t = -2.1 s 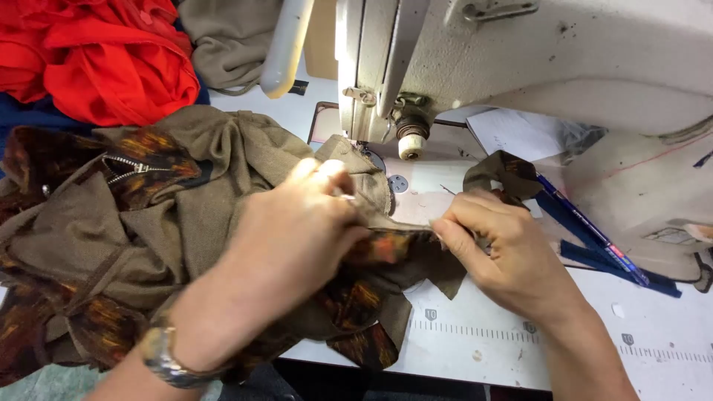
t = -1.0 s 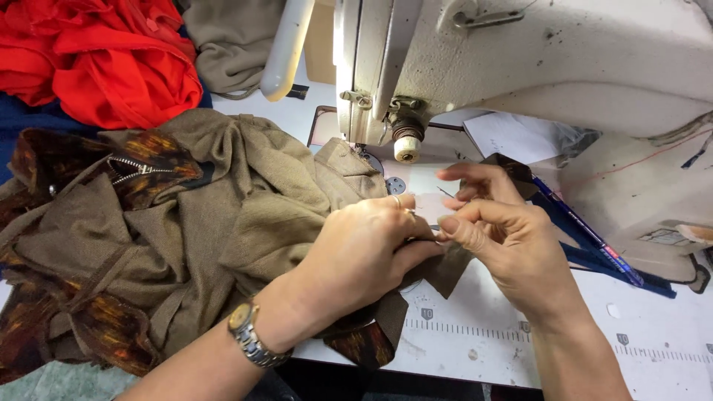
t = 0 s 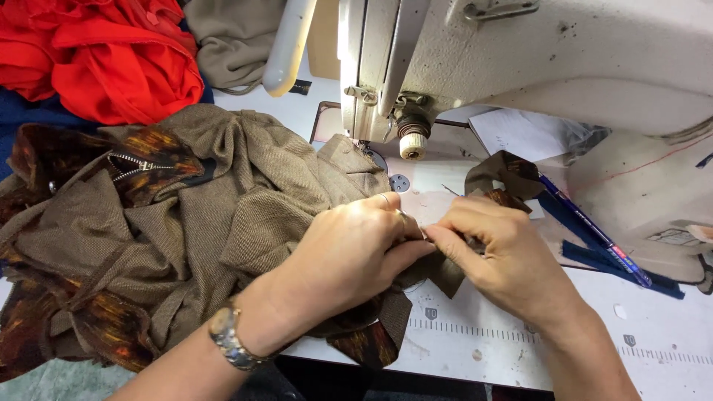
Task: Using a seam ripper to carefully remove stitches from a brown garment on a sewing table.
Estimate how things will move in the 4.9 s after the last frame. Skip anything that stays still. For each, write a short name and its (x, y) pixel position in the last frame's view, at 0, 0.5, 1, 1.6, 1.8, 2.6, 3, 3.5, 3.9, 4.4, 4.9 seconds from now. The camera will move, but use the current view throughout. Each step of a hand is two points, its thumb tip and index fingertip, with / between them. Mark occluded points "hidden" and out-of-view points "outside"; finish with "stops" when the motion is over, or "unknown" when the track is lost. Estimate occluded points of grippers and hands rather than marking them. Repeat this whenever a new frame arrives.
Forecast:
left hand: (430, 249)/(408, 247) (383, 223)/(383, 202) (365, 230)/(386, 219) (381, 213)/(370, 223) (401, 230)/(399, 211) (412, 227)/(398, 228) (349, 213)/(330, 215) (449, 240)/(440, 247) (449, 239)/(438, 242) (393, 216)/(381, 225) (399, 229)/(380, 240)
right hand: (428, 231)/(450, 255) (469, 213)/(497, 244) (469, 213)/(496, 245) (465, 211)/(489, 242) (464, 211)/(486, 242) (469, 211)/(500, 242) (476, 209)/(508, 240) (474, 207)/(497, 240) (470, 206)/(496, 243) (479, 198)/(506, 237) (464, 222)/(461, 228)

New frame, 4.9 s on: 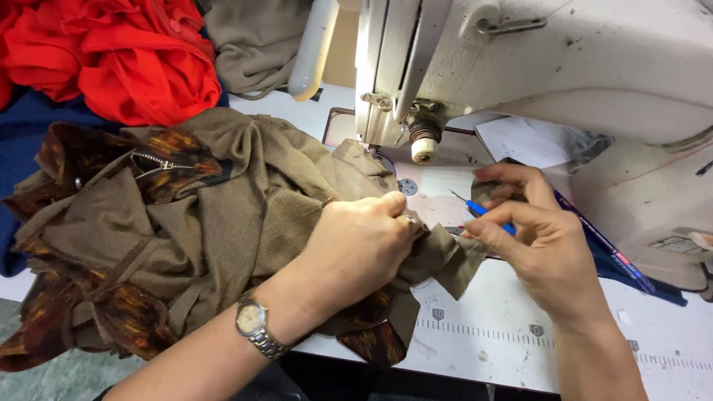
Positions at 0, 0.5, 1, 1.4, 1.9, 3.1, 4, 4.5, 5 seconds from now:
left hand: (405, 233)/(387, 244) (409, 236)/(390, 246) (432, 267)/(413, 226) (367, 213)/(356, 223) (391, 237)/(378, 242) (402, 232)/(395, 235) (447, 233)/(439, 234) (436, 236)/(396, 245) (432, 252)/(404, 243)
right hand: (469, 227)/(466, 233) (495, 204)/(492, 233) (472, 217)/(491, 250) (487, 205)/(514, 244) (488, 207)/(515, 246) (489, 205)/(520, 250) (513, 204)/(551, 250) (560, 201)/(534, 231) (454, 225)/(495, 252)

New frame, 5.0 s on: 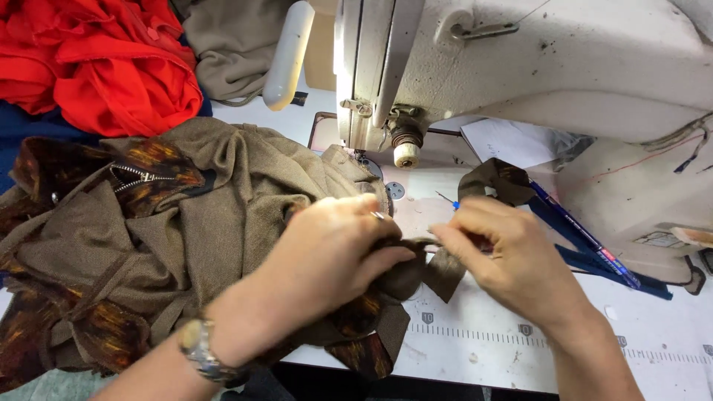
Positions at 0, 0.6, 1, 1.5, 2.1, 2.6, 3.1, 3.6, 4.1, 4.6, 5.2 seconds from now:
left hand: (413, 256)/(386, 248) (385, 249)/(378, 236) (424, 236)/(404, 238) (382, 236)/(369, 244) (432, 249)/(412, 258) (348, 211)/(345, 216) (360, 235)/(373, 235) (400, 250)/(382, 254) (357, 219)/(354, 215) (387, 249)/(393, 248) (390, 244)/(365, 253)
right hand: (435, 228)/(476, 255) (455, 221)/(489, 250) (455, 219)/(490, 253) (473, 219)/(509, 253) (478, 216)/(463, 243) (491, 204)/(544, 242) (486, 207)/(532, 244) (482, 213)/(540, 247) (496, 209)/(555, 242) (524, 209)/(558, 253) (443, 225)/(427, 216)

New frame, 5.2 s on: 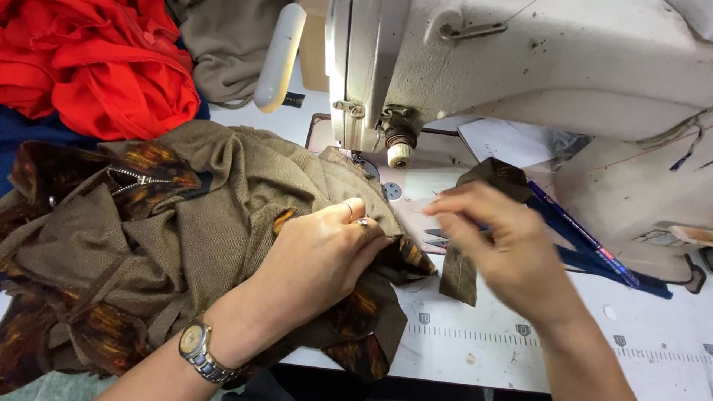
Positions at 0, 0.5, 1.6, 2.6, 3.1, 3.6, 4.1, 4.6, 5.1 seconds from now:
brown garment with patterned trim: (209, 247) (212, 245) (212, 247) (212, 248) (211, 247) (211, 249) (210, 252) (233, 243) (233, 241)
left hand: (387, 240)/(362, 250) (345, 210)/(329, 220) (394, 242)/(389, 240) (325, 230)/(320, 220) (324, 230)/(322, 232) (330, 227)/(340, 213) (374, 205)/(358, 224) (368, 206)/(364, 219) (366, 204)/(362, 217)
right hand: (440, 221)/(424, 212) (444, 226)/(477, 253) (448, 224)/(485, 255) (470, 216)/(457, 227) (416, 228)/(406, 193) (429, 208)/(418, 192) (465, 192)/(445, 186) (514, 239)/(535, 245) (540, 275)/(531, 279)

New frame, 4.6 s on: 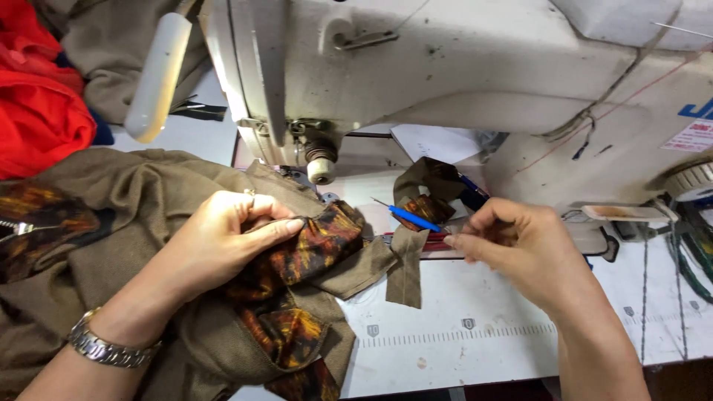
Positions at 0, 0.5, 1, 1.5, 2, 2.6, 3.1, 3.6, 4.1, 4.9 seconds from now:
brown garment with patterned trim: (150, 290) (150, 286) (143, 292) (151, 293) (151, 293) (151, 293) (151, 293) (151, 293) (118, 306) (117, 288)
blue seam ripper: (409, 216) (409, 216) (409, 216) (409, 216) (409, 216) (409, 216) (409, 216) (396, 215) (423, 193) (352, 218)
loose thread strands: hidden (461, 267) (453, 277) (454, 287) (469, 265) (476, 272) (483, 284) (461, 270) stops
left hand: (302, 228)/(300, 241) (299, 225)/(298, 239) (302, 236)/(282, 187) (461, 287)/(448, 292) (408, 275)/(404, 278) (480, 289)/(464, 288) (444, 281)/(468, 275) (406, 283)/(445, 267) (300, 235)/(292, 220) (275, 239)/(287, 226)
right hand: (451, 242)/(469, 246) (479, 273)/(472, 278) (472, 257)/(459, 288) (465, 307)/(434, 299) (579, 218)/(569, 257) (504, 277)/(469, 297) (538, 230)/(540, 260) (417, 217)/(401, 216) (419, 206)/(404, 190) (318, 225)/(317, 219)

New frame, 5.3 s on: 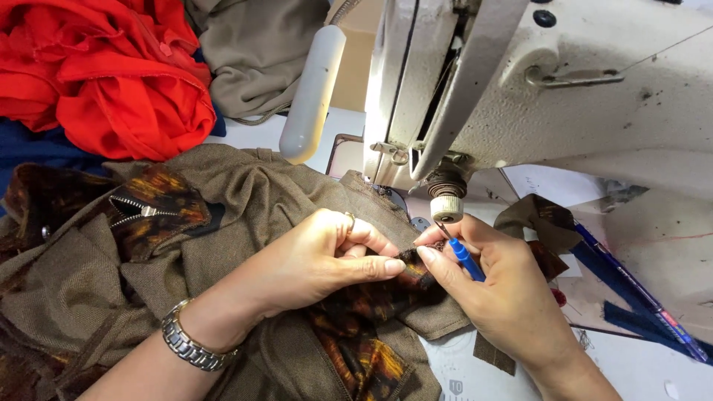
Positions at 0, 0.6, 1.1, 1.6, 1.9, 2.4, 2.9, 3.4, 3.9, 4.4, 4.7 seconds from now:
blue seam ripper: (463, 256) (450, 268) (439, 278) (436, 274) (436, 275) (434, 273) (433, 270) stops
left hand: (401, 270)/(405, 278) (389, 244)/(394, 251) (387, 243)/(389, 247) (383, 239)/(383, 253) (378, 240)/(374, 254) (384, 238)/(385, 252) (385, 237)/(388, 249) (385, 234)/(383, 252) (386, 233)/(378, 254) (385, 232)/(386, 249) (385, 235)/(389, 249)
right hand: (425, 253)/(422, 251) (446, 252)/(441, 249) (414, 270)/(410, 259) (414, 268)/(412, 255) (413, 266)/(410, 256) (414, 266)/(411, 256) (410, 263)/(411, 254) stops

